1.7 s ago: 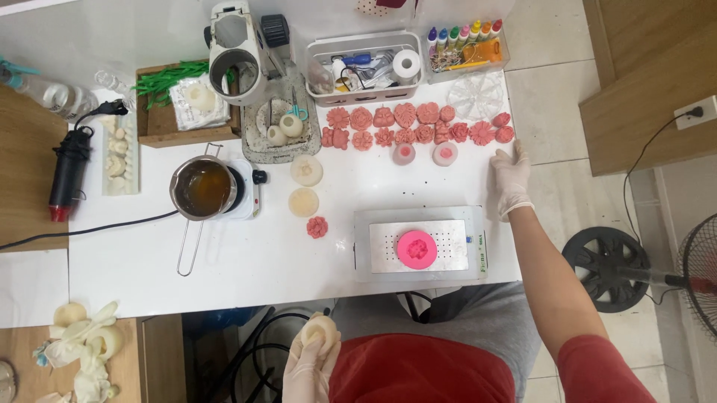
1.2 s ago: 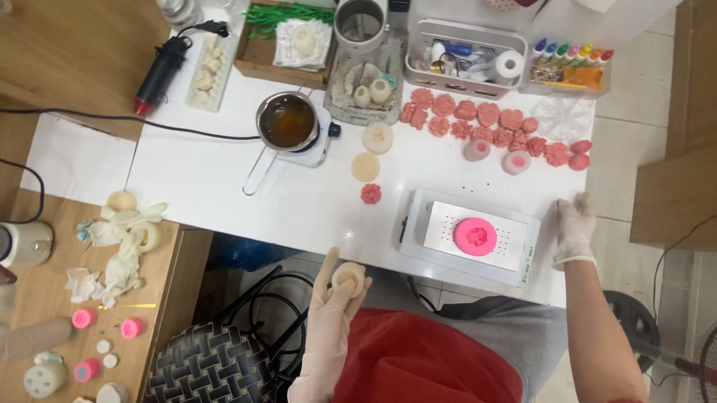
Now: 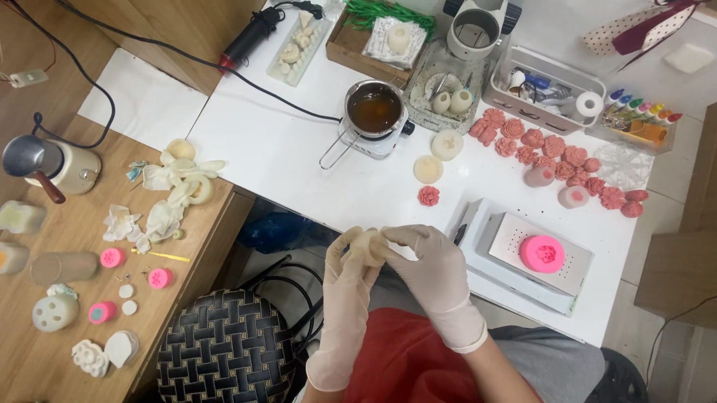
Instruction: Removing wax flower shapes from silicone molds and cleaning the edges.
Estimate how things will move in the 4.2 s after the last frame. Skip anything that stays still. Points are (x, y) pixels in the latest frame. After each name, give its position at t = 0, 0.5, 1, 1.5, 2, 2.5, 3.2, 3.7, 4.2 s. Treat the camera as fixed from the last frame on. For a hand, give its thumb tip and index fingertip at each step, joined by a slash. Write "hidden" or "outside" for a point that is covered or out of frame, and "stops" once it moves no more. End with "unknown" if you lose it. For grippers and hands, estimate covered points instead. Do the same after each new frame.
small cream silicone mold: (370, 246) (353, 252) (334, 257) (348, 251) (361, 247) (354, 246) (338, 254) (346, 256) (377, 249)
left hand: (356, 251)/(357, 233) (343, 253)/(342, 242) (309, 249)/(324, 235) (318, 238)/(349, 221) (334, 241)/(351, 219) (333, 242)/(346, 221) (325, 246)/(341, 228) (316, 235)/(353, 230) (362, 258)/(374, 251)
right hand: (384, 250)/(388, 231) (373, 243)/(373, 234) (381, 102)/(386, 105) (382, 172)/(382, 178) (360, 274)/(363, 260) (362, 258)/(367, 250) (380, 98)/(389, 101) (390, 167)/(389, 167) (384, 272)/(382, 260)

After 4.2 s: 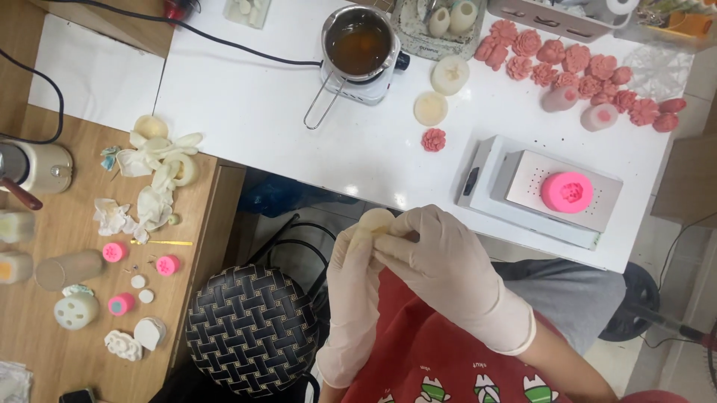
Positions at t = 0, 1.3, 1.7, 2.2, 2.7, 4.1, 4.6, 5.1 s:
small cream silicone mold: (376, 226) (377, 236) (368, 227) (351, 223) (343, 225) (365, 229) (366, 229) (343, 236)
left hand: (360, 237)/(373, 224) (356, 238)/(372, 249) (361, 235)/(356, 230) (338, 229)/(321, 207) (328, 234)/(330, 219) (350, 235)/(358, 223) (354, 234)/(358, 226) (339, 239)/(320, 208)
right hand: (387, 254)/(382, 242) (394, 236)/(391, 228) (392, 102)/(395, 102) (367, 6)/(371, 0) (350, 250)/(346, 235) (373, 241)/(374, 228) (383, 238)/(380, 230) (392, 59)/(395, 67)

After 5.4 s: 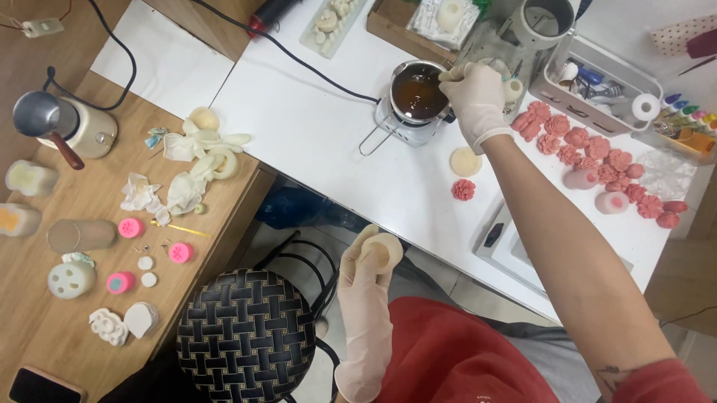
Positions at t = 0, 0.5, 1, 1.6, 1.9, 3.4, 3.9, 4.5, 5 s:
small cream silicone mold: (382, 252) (381, 243) (390, 249) (399, 258) (401, 261) (373, 247) (401, 252) (404, 269) (410, 267)
left hand: (370, 249)/(373, 234) (364, 246)/(367, 232) (372, 252)/(379, 245) (386, 256)/(393, 253) (387, 258)/(391, 250) (345, 260)/(350, 224) (401, 266)/(379, 232) (424, 271)/(403, 236) (419, 266)/(407, 254)
right hand: (443, 83)/(447, 84) (406, 261)/(401, 245) (403, 264)/(405, 248) (409, 267)/(413, 257) (420, 259)/(422, 253) (410, 290)/(393, 270) (418, 275)/(417, 250) (430, 278)/(416, 273) (429, 284)/(413, 274)

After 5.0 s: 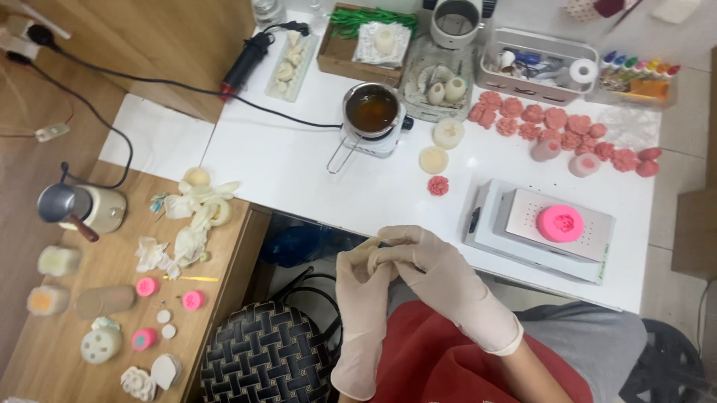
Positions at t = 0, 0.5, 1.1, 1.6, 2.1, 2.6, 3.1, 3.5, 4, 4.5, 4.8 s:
small cream silicone mold: (375, 260) (359, 253) (357, 256) (357, 263) (351, 265) (397, 204) (407, 145) (403, 148) (413, 144) stops
translucent white silicone mold: (585, 165) (585, 165) (585, 165) (585, 165) (585, 165) (585, 165) (585, 165) (585, 165) (586, 170) (587, 172) (627, 174)
pink wax rose: (588, 165) (588, 165) (588, 165) (588, 165) (588, 165) (588, 165) (588, 165) (588, 165) (588, 168) (589, 171) (630, 174)
left hand: (386, 259)/(374, 252) (352, 242)/(348, 235) (336, 250)/(350, 248) (342, 255)/(353, 254) (337, 256)/(339, 251) (387, 197)/(387, 196) (405, 141)/(400, 146) (398, 155)/(392, 152) (429, 215)/(432, 215) (454, 209)/(457, 209) (483, 202)/(483, 197)
right hand: (392, 269)/(376, 263) (368, 263)/(367, 245) (373, 261)/(373, 241) (376, 257)/(374, 246) (397, 126)/(409, 84) (466, 307)/(461, 278) (500, 313)/(496, 293) (543, 303)/(530, 284) (572, 186)/(605, 172) (579, 170)/(589, 179) (612, 171)/(631, 177)

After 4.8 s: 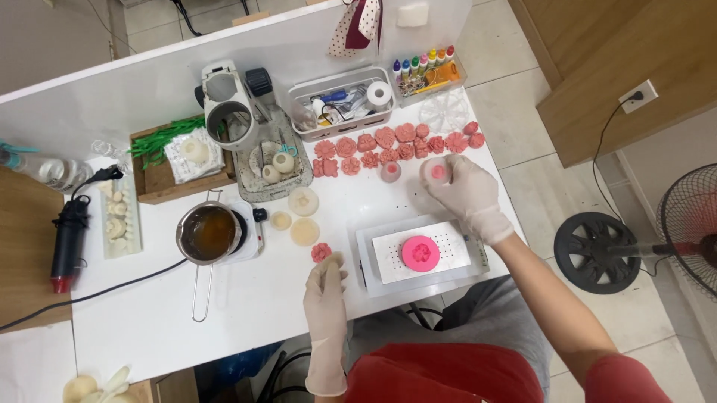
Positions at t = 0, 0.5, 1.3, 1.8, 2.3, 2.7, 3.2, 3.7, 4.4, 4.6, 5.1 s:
translucent white silicone mold: (436, 174) (382, 294) (337, 339) (327, 342) (307, 340) (306, 342) (297, 347) (302, 347) (309, 345) (311, 344) (332, 321)
pink wax rose: (438, 172) (384, 297) (337, 349) (326, 347) (303, 349) (306, 354) (301, 360) (322, 349) (357, 321) (422, 264) (484, 165)
left hand: (333, 268)/(337, 257) (375, 293)/(365, 267) (316, 336)/(323, 316) (293, 335)/(313, 329) (273, 335)/(291, 327) (281, 335)/(299, 333) (292, 346)/(297, 328) (280, 350)/(293, 331) (284, 355)/(302, 331) (287, 347)/(307, 323) (308, 320)/(323, 307)
right hand: (422, 179)/(443, 171) (378, 318)/(387, 273) (349, 323)/(343, 326) (343, 323)/(331, 328) (314, 330)/(308, 327) (316, 337)/(305, 332) (314, 349)/(276, 333) (329, 358)/(318, 329) (360, 342)/(345, 304) (418, 282)/(412, 245) (473, 172)/(484, 156)

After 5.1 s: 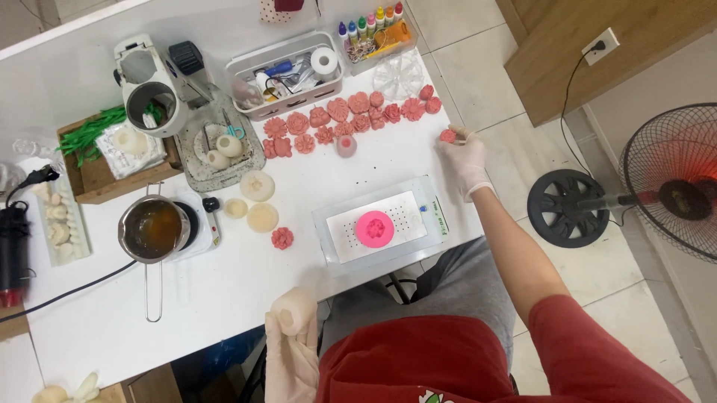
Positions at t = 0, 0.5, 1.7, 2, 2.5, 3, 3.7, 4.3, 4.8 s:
translucent white silicone mold: (294, 311) (298, 309) (314, 301) (280, 319) (253, 347) (259, 350) (249, 358) stops
pink wax rose: (448, 137) (444, 127) (439, 118) stops
left hand: (265, 315)/(284, 298) (274, 314)/(289, 304) (316, 316)/(299, 288) (282, 332)/(269, 305) (254, 342)/(251, 326) (254, 339)/(263, 325) (240, 351)/(254, 346) (235, 354)/(247, 346) (243, 357)/(253, 351)
right hand: (438, 144)/(450, 127) (436, 133)/(446, 118) (339, 307)/(333, 278) (299, 324)/(294, 300) (265, 339)/(260, 333) (256, 345)/(246, 323) (255, 356)/(252, 341) (259, 357)/(258, 346) (260, 356)/(259, 342)

